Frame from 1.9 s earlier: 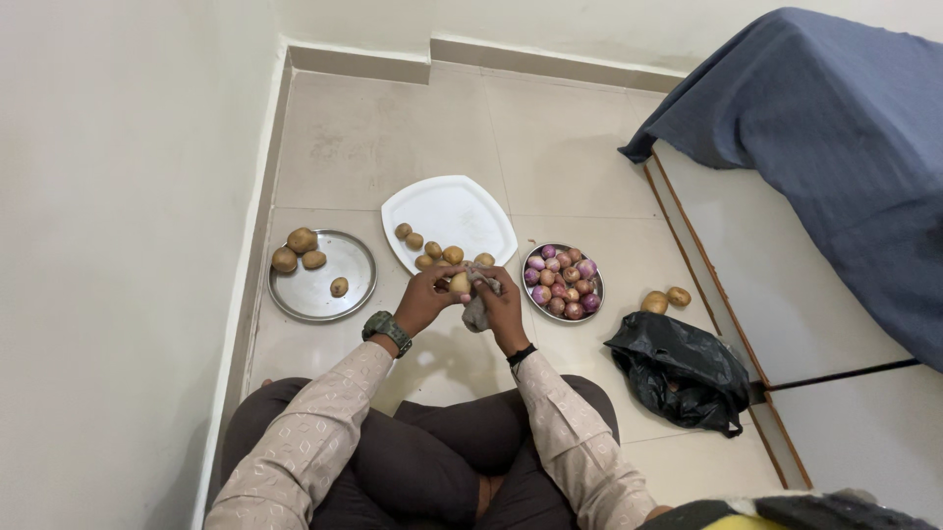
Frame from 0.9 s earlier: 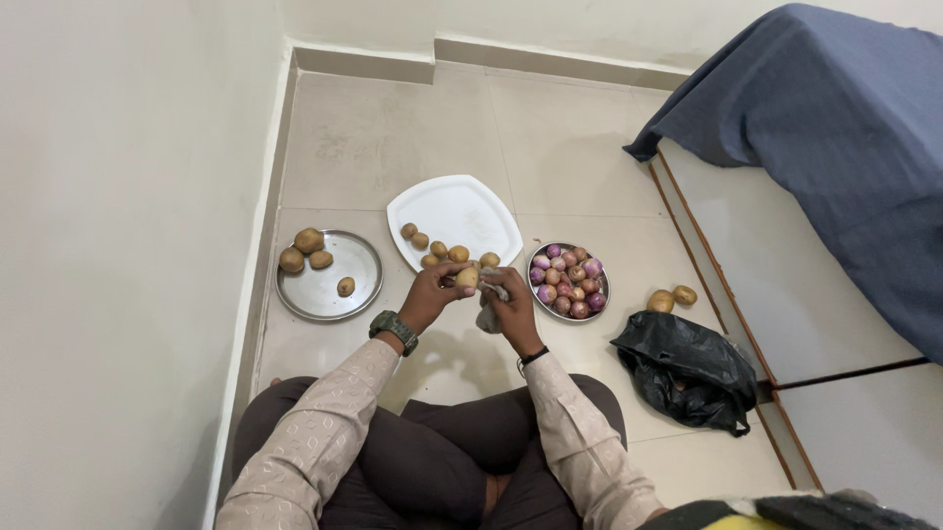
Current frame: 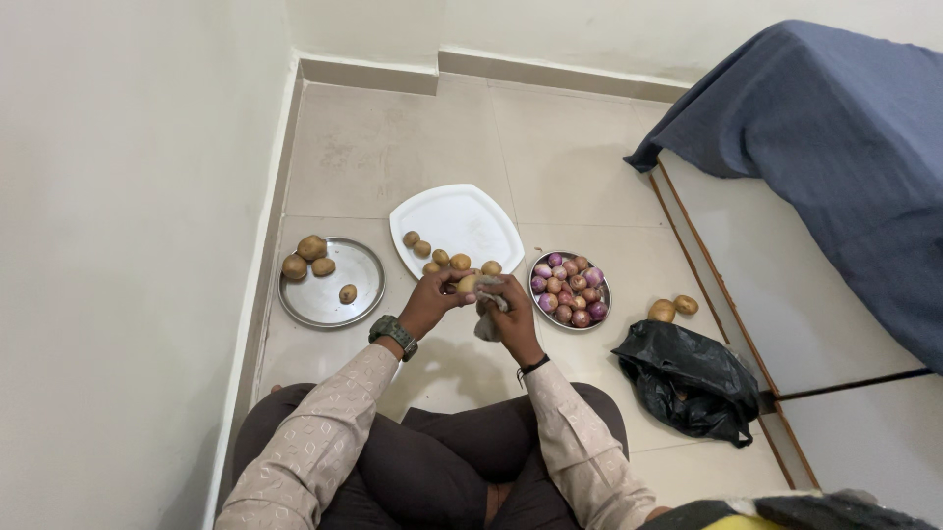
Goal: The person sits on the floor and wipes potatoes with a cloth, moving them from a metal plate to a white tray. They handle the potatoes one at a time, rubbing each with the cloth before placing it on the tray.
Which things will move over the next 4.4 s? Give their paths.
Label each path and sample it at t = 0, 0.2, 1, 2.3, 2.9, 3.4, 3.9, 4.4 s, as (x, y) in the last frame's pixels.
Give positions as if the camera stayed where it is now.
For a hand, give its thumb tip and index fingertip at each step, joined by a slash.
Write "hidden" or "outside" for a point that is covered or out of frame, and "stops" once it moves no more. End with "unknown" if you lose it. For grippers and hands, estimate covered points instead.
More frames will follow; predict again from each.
small yellow-brown potato: (467, 284) (468, 287) (445, 271) (463, 288) (469, 294) (468, 294) (473, 295) (473, 300)
left hand: (474, 300)/(473, 274) (477, 305)/(477, 278) (444, 266)/(456, 260) (471, 302)/(472, 276) (475, 307)/(477, 283) (473, 309)/(474, 283) (478, 307)/(478, 283) (476, 315)/(478, 286)

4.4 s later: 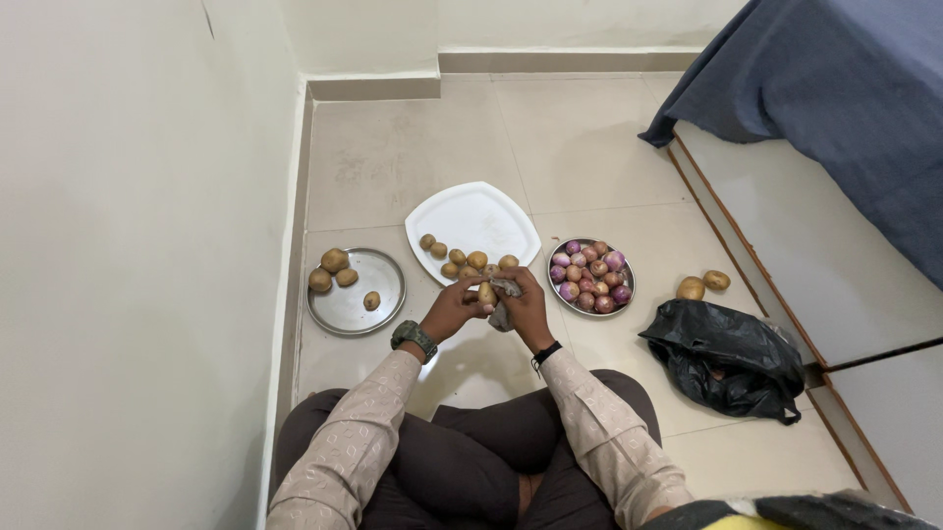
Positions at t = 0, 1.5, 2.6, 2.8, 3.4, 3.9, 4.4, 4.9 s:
right hand: (496, 290)/(497, 277) (498, 287)/(496, 277) (492, 288)/(488, 278) (491, 288)/(487, 279) (490, 287)/(489, 279) (506, 280)/(502, 274) (532, 273)/(515, 261) (518, 274)/(500, 270)

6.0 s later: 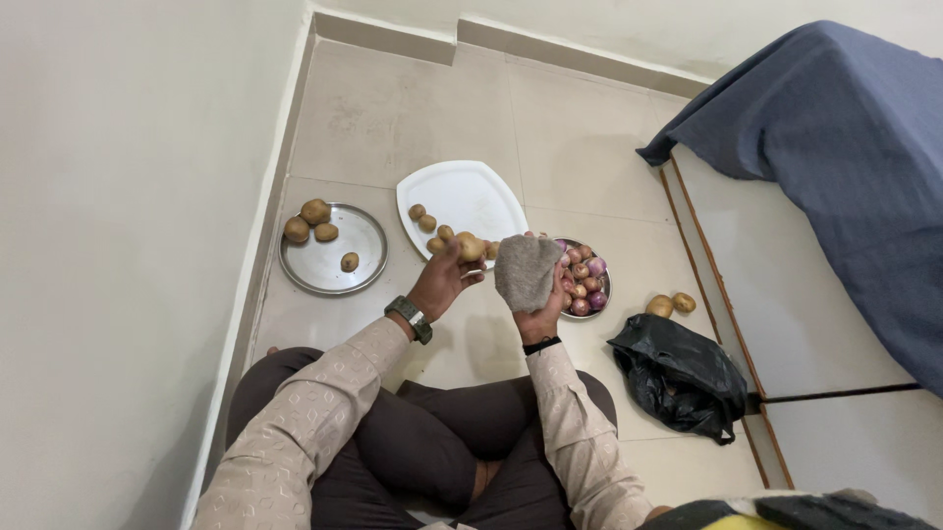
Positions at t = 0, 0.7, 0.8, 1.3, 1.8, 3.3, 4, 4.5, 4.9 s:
small yellow-brown potato: (467, 247) (496, 286) (501, 298) (471, 273) (479, 281) (492, 236) stops
small yellow-brown potato: (349, 262) (349, 262) (349, 262) (349, 262) (349, 262) hidden (387, 229) (389, 220) (391, 213)
grey cloth: (526, 271) (511, 281) (517, 281) (485, 300) (486, 315) (544, 280) (535, 283) (536, 274) (533, 275)
left hand: (457, 238)/(483, 246) (504, 300)/(501, 273) (504, 313)/(508, 284) (480, 282)/(471, 260) (469, 293)/(483, 266) (366, 256)/(367, 248) (384, 264)/(377, 238) (376, 229)/(372, 205) (396, 222)/(385, 212)
right hand: (561, 261)/(542, 237) (536, 269)/(518, 244) (545, 267)/(525, 243) (505, 281)/(488, 276) (481, 281)/(471, 295) (562, 256)/(545, 253) (556, 261)/(543, 260) (559, 255)/(542, 251) (557, 255)/(541, 252)

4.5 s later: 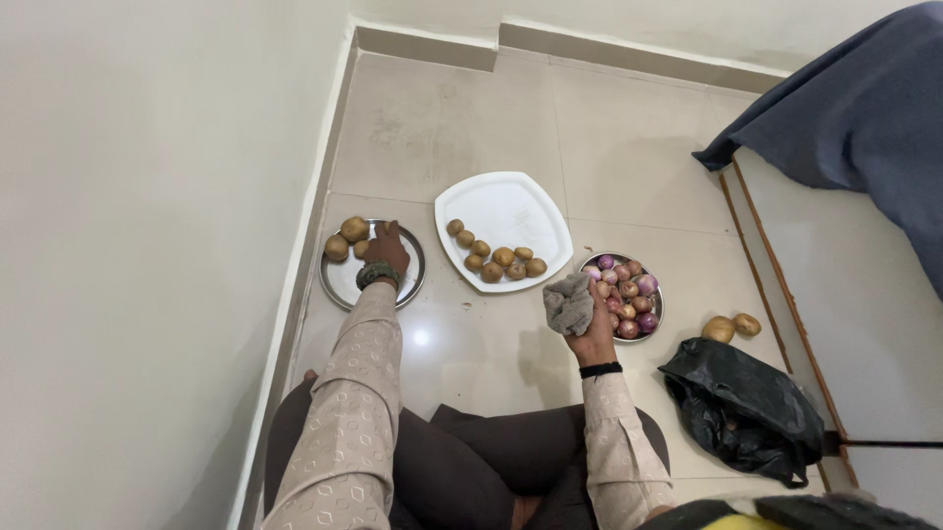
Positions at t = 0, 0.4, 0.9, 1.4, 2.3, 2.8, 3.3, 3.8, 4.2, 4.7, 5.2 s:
small yellow-brown potato: (411, 244) (414, 236) (502, 301) (524, 343) (524, 337) (524, 333) (521, 340) (518, 340) (524, 340) (521, 337) (519, 316)
grey cloth: (569, 302) (565, 304) (540, 312) (534, 319) (530, 322) (540, 319) (533, 321) (527, 318) (538, 318) (531, 318) (541, 312)
left hand: (399, 248)/(395, 223) (420, 243)/(408, 231) (502, 305)/(499, 278) (518, 346)/(526, 314) (512, 346)/(523, 318) (522, 343)/(519, 309) (517, 349)/(518, 317) (513, 347)/(517, 318) (521, 344)/(525, 318) (518, 343)/(523, 317) (518, 328)/(513, 287)
right hand: (594, 282)/(576, 277) (592, 283)/(574, 279) (562, 303)/(551, 290) (542, 299)/(531, 294) (542, 305)/(533, 294) (558, 299)/(545, 291) (545, 299)/(537, 292) (540, 296)/(534, 290) (545, 297)/(537, 293) (543, 297)/(534, 293) (566, 298)/(551, 290)

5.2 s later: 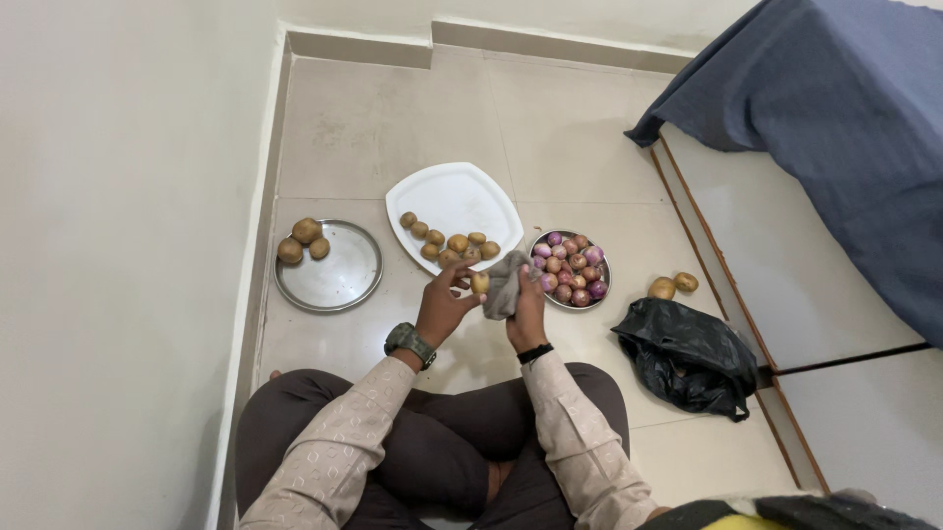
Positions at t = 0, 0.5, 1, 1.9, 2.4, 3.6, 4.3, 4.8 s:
small yellow-brown potato: (480, 281) (482, 291) (484, 300) (491, 297) hidden (475, 295) (481, 298) (479, 302)
grey cloth: (504, 284) (493, 291) (493, 294) (503, 290) (490, 294) (483, 292) (487, 295) (487, 299)
left hand: (484, 298)/(475, 262) (483, 312)/(491, 263) (483, 312)/(497, 266) (485, 311)/(492, 259) (477, 312)/(492, 267) (477, 309)/(483, 256) stops
right hand: (526, 268)/(511, 263) (502, 269)/(492, 267) (502, 271)/(492, 267) (516, 267)/(505, 265) (497, 271)/(486, 267) (484, 268)/(475, 273) (494, 270)/(479, 277) (495, 274)/(482, 279)

